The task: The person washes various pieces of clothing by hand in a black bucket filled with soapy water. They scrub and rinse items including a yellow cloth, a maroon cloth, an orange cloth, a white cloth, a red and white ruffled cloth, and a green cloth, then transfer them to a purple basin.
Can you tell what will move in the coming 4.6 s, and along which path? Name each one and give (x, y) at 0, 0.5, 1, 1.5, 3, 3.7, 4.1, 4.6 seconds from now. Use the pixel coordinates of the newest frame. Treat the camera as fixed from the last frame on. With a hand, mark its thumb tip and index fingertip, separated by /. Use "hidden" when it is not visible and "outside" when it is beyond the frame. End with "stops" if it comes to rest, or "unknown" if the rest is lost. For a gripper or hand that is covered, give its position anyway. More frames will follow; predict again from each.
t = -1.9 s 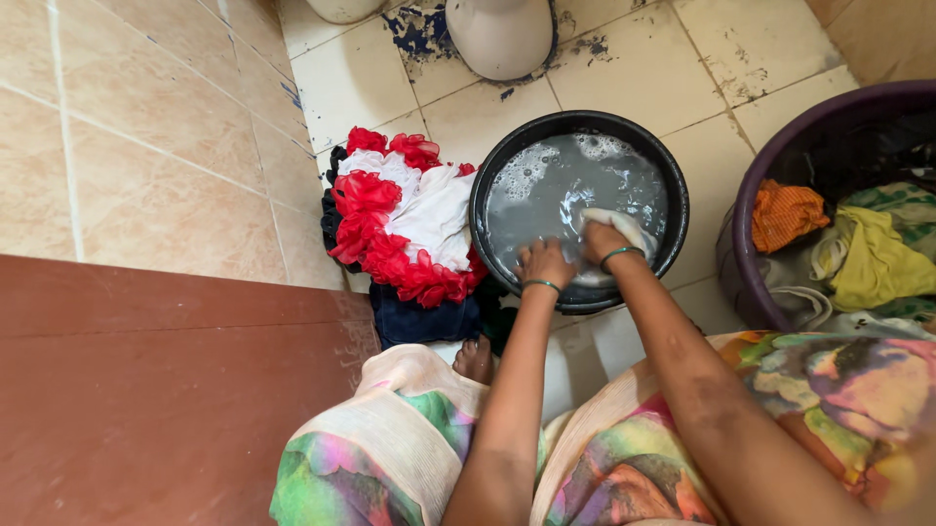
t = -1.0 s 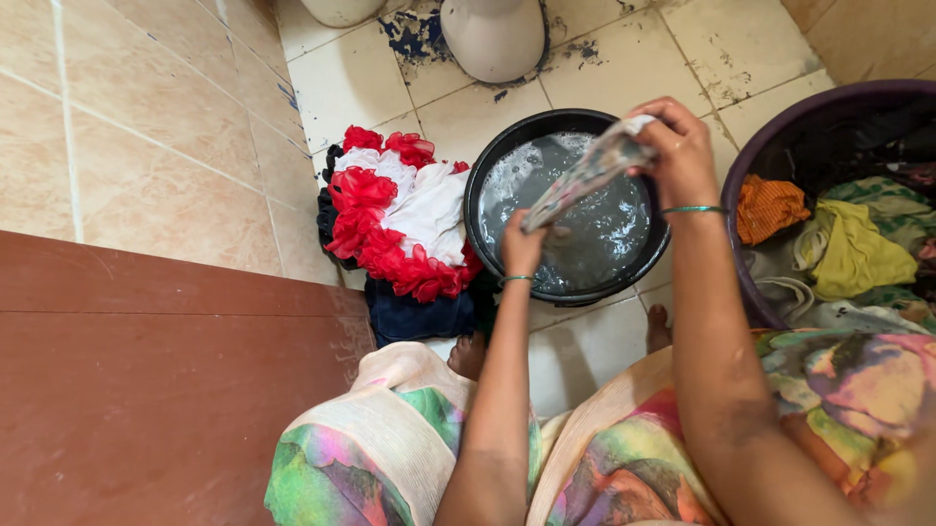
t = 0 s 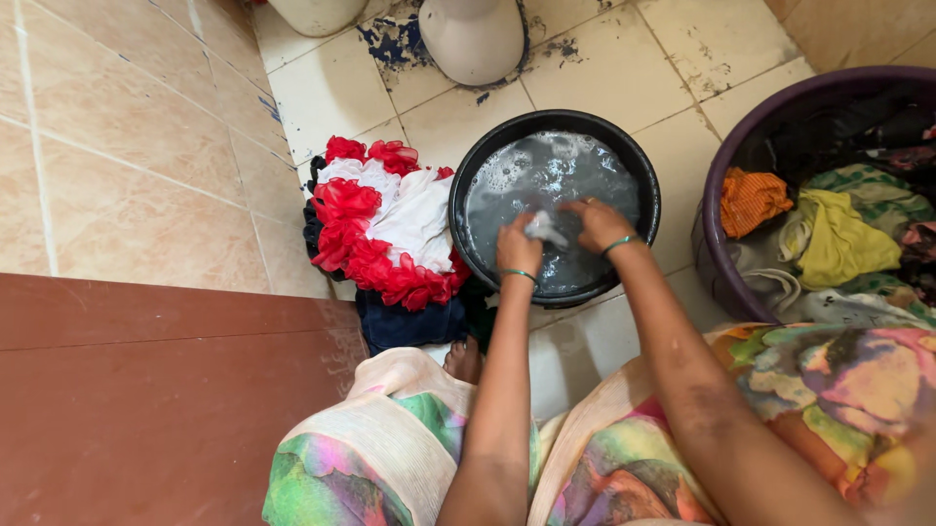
white patterned cloth: (546, 228) (545, 189) (545, 198) (561, 206) (585, 213) (853, 165) (819, 199) (819, 199)
left hand: (537, 236)/(533, 215) (520, 213)/(515, 185) (571, 227)/(548, 189) (576, 228)/(579, 233) (583, 241)/(568, 218) (557, 224)/(545, 206) (561, 225)/(530, 202) (559, 222)/(540, 208)
right hand: (580, 240)/(565, 210) (573, 197)/(574, 178) (560, 194)/(555, 168) (583, 192)/(549, 174) (598, 166)/(589, 193) (857, 174)/(907, 142) (830, 189)/(862, 165) (755, 211)/(783, 187)

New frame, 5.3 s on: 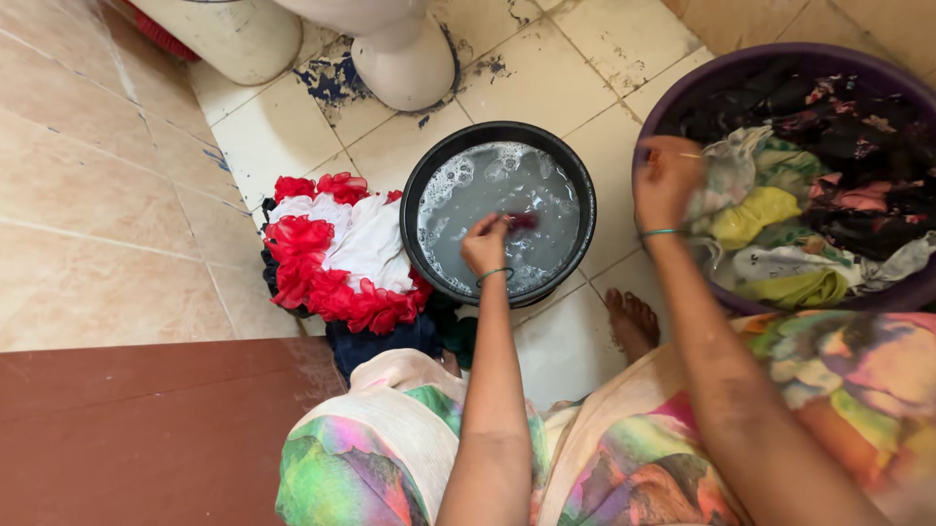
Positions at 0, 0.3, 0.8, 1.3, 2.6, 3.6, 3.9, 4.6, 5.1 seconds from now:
maroon garment with green trim: (519, 222) (499, 221) (502, 239) (511, 238) (488, 231) (483, 236) (479, 237) (502, 205) (499, 207)
left hand: (504, 218)/(495, 215) (478, 229)/(470, 232) (493, 250)/(491, 237) (485, 224)/(495, 224) (482, 243)/(468, 225) (478, 249)/(478, 238) (497, 258)/(472, 240) (483, 235)/(452, 218) (502, 264)/(469, 244)
right hand: (649, 168)/(645, 151) (516, 228)/(512, 209) (517, 213)/(548, 198) (518, 210)/(513, 200) (514, 232)/(506, 211) (503, 225)/(515, 226) (523, 243)/(517, 224) (534, 222)/(518, 183) (535, 232)/(531, 217)

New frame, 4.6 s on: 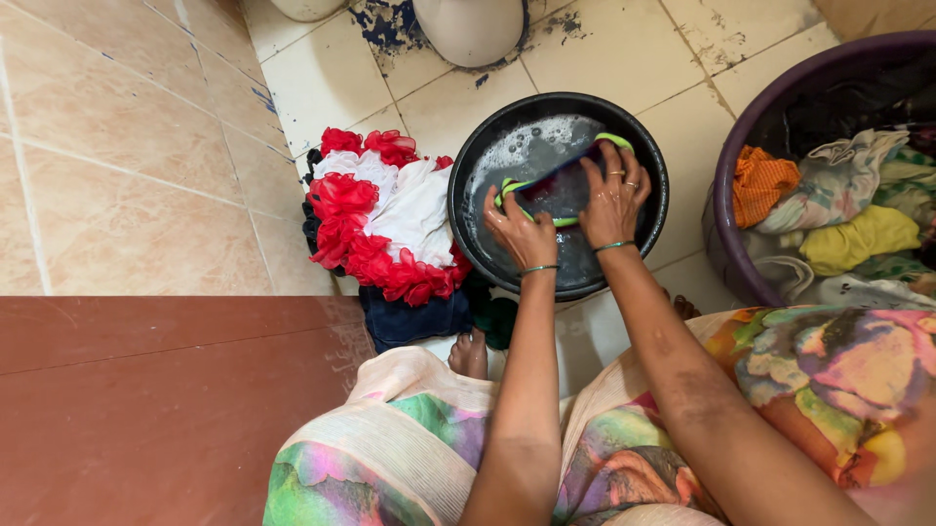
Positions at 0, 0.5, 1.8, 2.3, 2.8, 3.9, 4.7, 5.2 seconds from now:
maroon garment with green trim: (563, 184) (555, 185) (573, 194) (580, 229) (583, 205) (583, 237) (547, 225) (566, 237)
left hand: (538, 214)/(509, 191) (548, 246)/(516, 220) (542, 222)/(535, 207) (547, 227)/(544, 193) (540, 230)/(538, 201) (603, 257)/(578, 210) (544, 230)/(539, 209) (564, 252)/(539, 232)
right hand: (593, 207)/(584, 163) (588, 216)/(586, 200) (570, 235)/(571, 211) (568, 205)/(568, 183) (586, 181)/(579, 139) (548, 216)/(548, 191) (549, 245)/(533, 202) (577, 243)/(581, 226)

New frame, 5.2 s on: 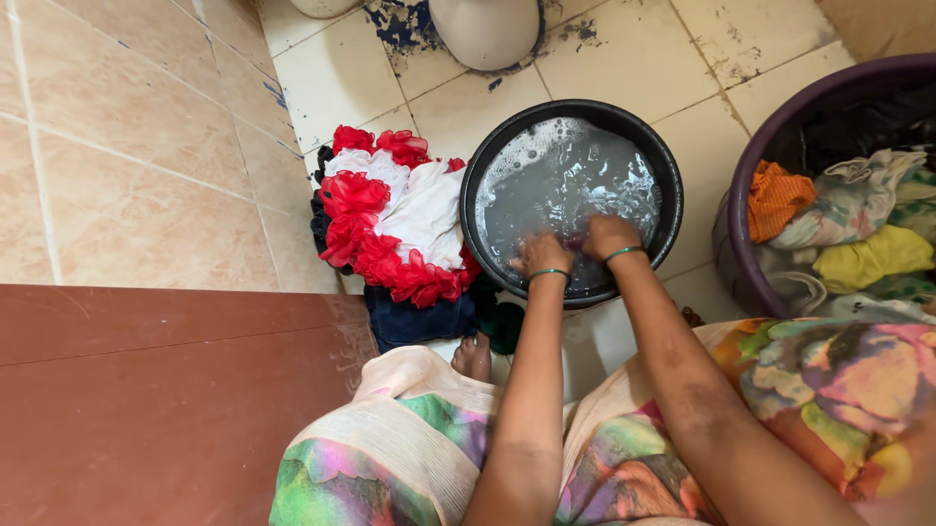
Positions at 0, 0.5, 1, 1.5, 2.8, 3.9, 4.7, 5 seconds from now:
maroon garment with green trim: (576, 238) (583, 213) (570, 189) (531, 209) (580, 227) (589, 201) (908, 208) outside
left hand: (574, 254)/(550, 232) (609, 256)/(595, 211) (579, 219)/(603, 213) (536, 218)/(556, 201) (608, 232)/(586, 225) (604, 229)/(570, 203) (742, 189)/(743, 157) (786, 200)/(788, 181)
right hand: (587, 245)/(592, 228) (577, 220)/(561, 185) (587, 150)/(587, 126) (563, 196)/(566, 182) (548, 189)/(532, 174) (571, 198)/(588, 182) outside outside

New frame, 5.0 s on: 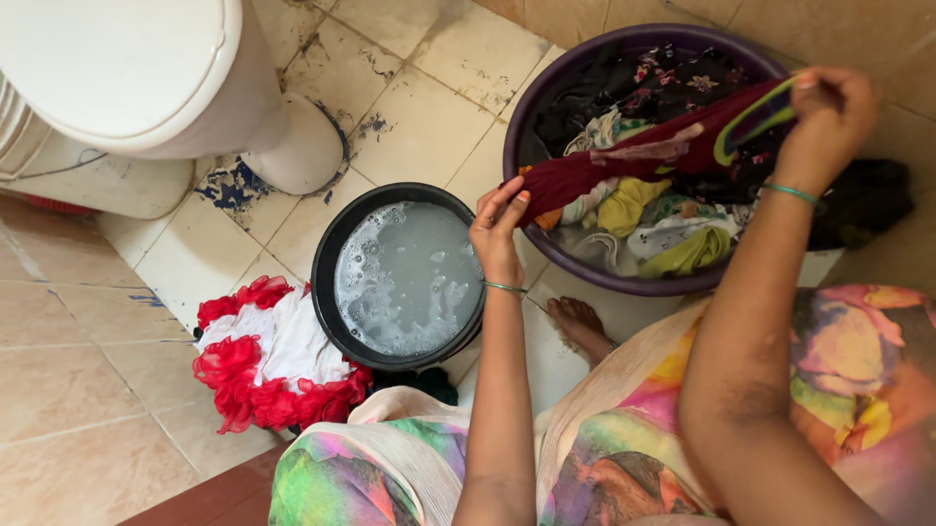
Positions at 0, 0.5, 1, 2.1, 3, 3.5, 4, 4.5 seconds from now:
maroon garment with green trim: (658, 149) (703, 152) (620, 198) (672, 208) (657, 195) stops
left hand: (524, 197)/(519, 182) (548, 234)/(560, 211) (568, 221)/(572, 196) (537, 237)/(542, 226) (324, 358)/(302, 353) (307, 379)/(258, 380) (307, 389)/(286, 387) (291, 393)/(261, 376)
right hand: (799, 74)/(809, 77) (857, 70)/(884, 57) (618, 187)/(670, 144) (623, 201)/(639, 182) (459, 192)/(467, 168) (381, 305)/(376, 288) (386, 312)/(385, 295) (308, 344)/(309, 310)

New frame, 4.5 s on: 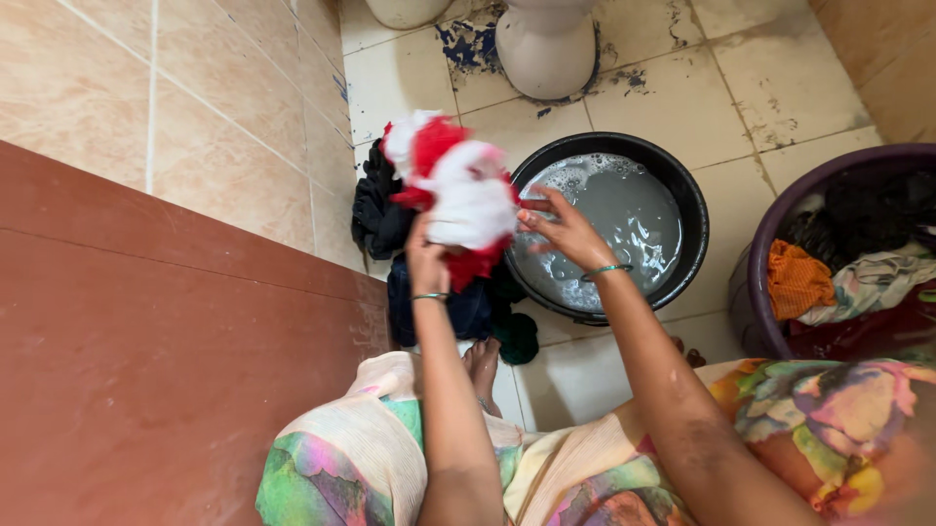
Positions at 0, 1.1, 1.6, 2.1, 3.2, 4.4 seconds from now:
red and white ruffled dress: (456, 193) (558, 217) (548, 221) (544, 243) (563, 222) (598, 231)
left hand: (449, 242)/(437, 211) (572, 271)/(587, 236) (603, 248)/(593, 224) (591, 241)/(588, 225) (584, 264)/(584, 245) (591, 216)/(592, 207)
right hand: (526, 218)/(535, 191) (646, 224)/(635, 226) (616, 241)/(604, 215) (615, 250)/(626, 253) (618, 276)/(625, 239) (624, 210)/(629, 196)

